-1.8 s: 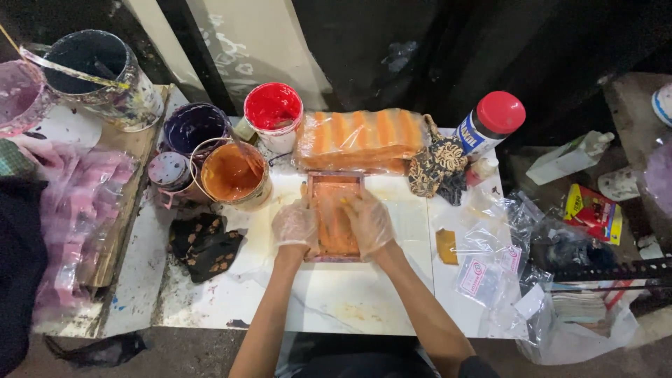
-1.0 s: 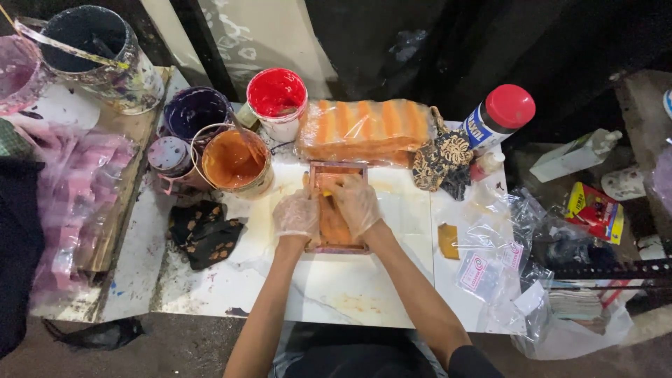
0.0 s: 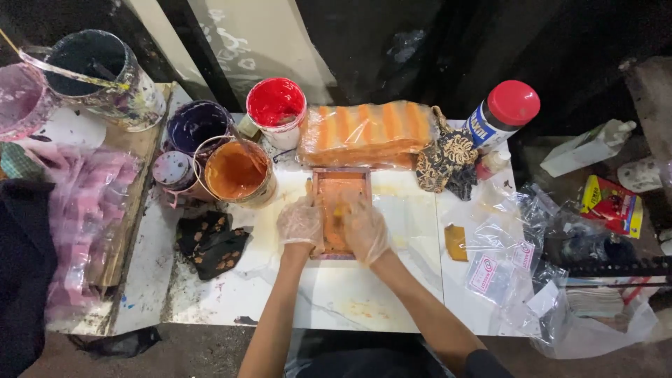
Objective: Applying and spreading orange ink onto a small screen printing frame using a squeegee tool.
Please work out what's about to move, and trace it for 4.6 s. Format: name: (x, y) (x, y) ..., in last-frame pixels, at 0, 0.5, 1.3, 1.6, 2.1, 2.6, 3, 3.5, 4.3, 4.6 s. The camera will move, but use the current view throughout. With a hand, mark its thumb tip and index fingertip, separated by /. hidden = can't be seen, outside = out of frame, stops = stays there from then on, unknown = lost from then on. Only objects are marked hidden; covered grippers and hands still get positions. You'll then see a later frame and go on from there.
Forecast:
small yellow squeegee: (342, 210) (328, 203) (350, 200) (339, 238) (330, 215) (346, 196) (335, 234) (331, 207) (337, 190) (355, 185)
left hand: (318, 205)/(317, 207) (317, 207)/(317, 210) (317, 206)/(315, 210) (317, 207)/(314, 211) (322, 205)/(319, 212) (316, 210)/(315, 209) (315, 210)/(316, 210) (316, 208)/(316, 209) (315, 199)/(305, 190) (289, 194)/(287, 187)
right hand: (342, 212)/(343, 216) (337, 198)/(336, 201) (349, 193)/(353, 198) (347, 243)/(349, 247) (339, 214)/(340, 216) (353, 192)/(352, 192) (345, 238)/(347, 242) (344, 206)/(346, 207) (350, 175)/(348, 174) (362, 178)/(364, 164)

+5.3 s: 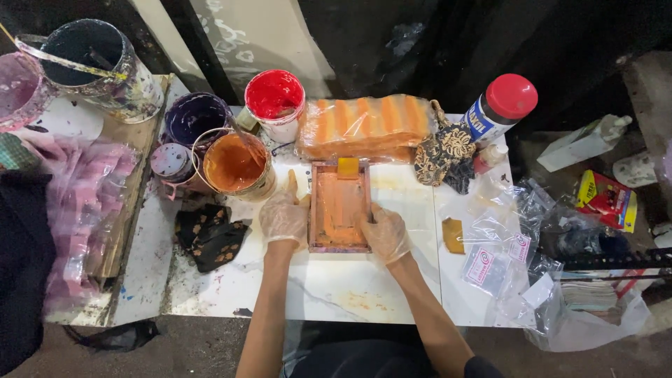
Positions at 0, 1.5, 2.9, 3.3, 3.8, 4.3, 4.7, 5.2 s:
small wooden screen printing frame: (339, 207) (358, 210) stops
small yellow squeegee: (348, 168) (348, 168) (348, 168) (370, 174) (364, 205) (362, 189) (372, 242) (370, 209)
left hand: (311, 195)/(296, 183) (306, 195)/(297, 194) (302, 184)/(300, 194) (343, 202)/(340, 193) (342, 203)/(341, 193) (336, 203)/(336, 193) stops
right hand: (361, 217)/(367, 210) (384, 219)/(385, 216) (397, 199)/(397, 191) (368, 178)/(366, 164) (363, 212)/(362, 213) (359, 186)/(357, 189) (369, 242)/(367, 250) (367, 201)/(365, 200)

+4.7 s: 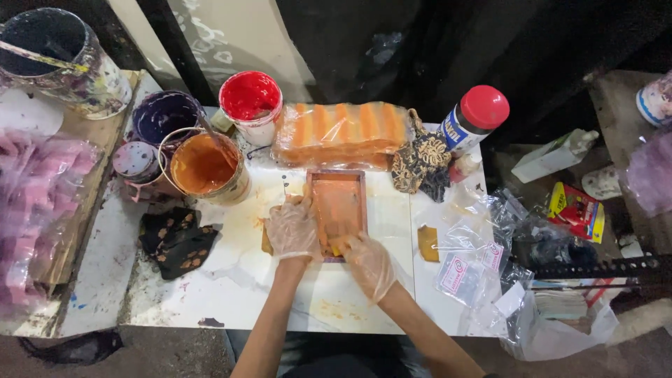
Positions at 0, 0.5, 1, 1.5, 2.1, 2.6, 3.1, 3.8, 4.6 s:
small yellow squeegee: (339, 247) (338, 212) (329, 196) (341, 241) (333, 233) (328, 205) (345, 206) (330, 213) (348, 198)
right hand: (344, 249)/(342, 257) (343, 207)/(341, 206) (334, 196)/(329, 193) (347, 242)/(346, 248) (337, 241)/(334, 240) (332, 203)/(330, 205) (346, 213)/(348, 210) (327, 217)/(328, 219) (351, 201)/(351, 206)

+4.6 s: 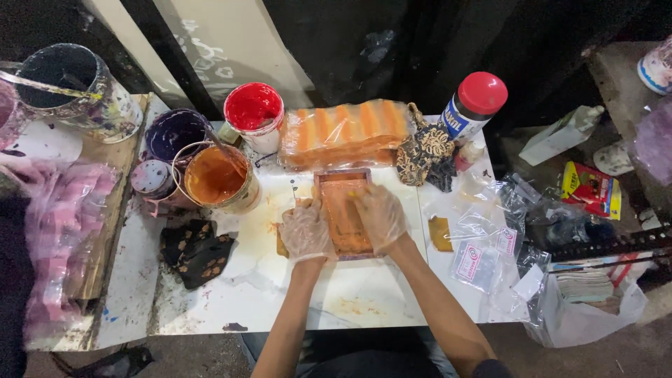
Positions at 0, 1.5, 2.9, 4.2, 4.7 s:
small yellow squeegee: (355, 195) (353, 189) (351, 188) (349, 198) (349, 175)
right hand: (357, 198)/(358, 202) (353, 193)/(355, 194) (350, 194)/(351, 195) (354, 199)/(348, 201) (361, 170)/(358, 158)

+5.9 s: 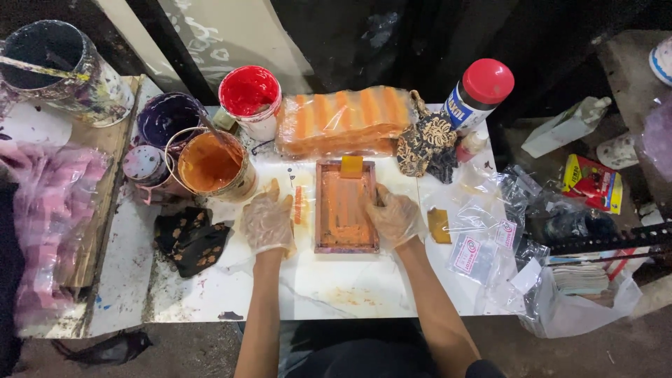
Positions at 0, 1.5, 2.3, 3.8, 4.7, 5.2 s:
small wooden screen printing frame: (346, 207) (409, 200) (363, 210) stops
small yellow squeegee: (352, 166) (422, 155) (367, 170) (370, 170) (367, 200) (371, 223)
left hand: (291, 195)/(280, 192) (285, 206)/(284, 205) (285, 206)/(285, 206) (341, 185)/(338, 181) (340, 178)/(337, 176) (337, 180)/(337, 175)
right hand: (369, 200)/(376, 190) (432, 200)/(435, 186) (390, 198)/(394, 192) (372, 173)/(373, 166) (372, 201)/(367, 199) (375, 225)/(371, 233)

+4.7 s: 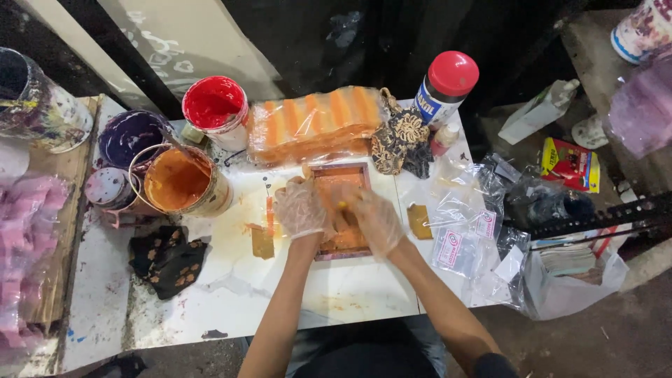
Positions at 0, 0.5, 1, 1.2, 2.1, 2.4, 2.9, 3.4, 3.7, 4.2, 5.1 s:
small yellow squeegee: (344, 206) (351, 229) (350, 189) (345, 236) (351, 229) (351, 191) (332, 198) (345, 237) (346, 196) (344, 235) (349, 205)
right hand: (349, 206)/(344, 205) (355, 230)/(352, 239) (353, 189)/(351, 195) (349, 237)/(345, 238) (354, 231)/(357, 236) (341, 190)/(345, 193) (338, 203)/(341, 207) (352, 235)/(352, 241) (346, 200)/(348, 198) (353, 237)/(349, 237) (353, 208)/(355, 208)

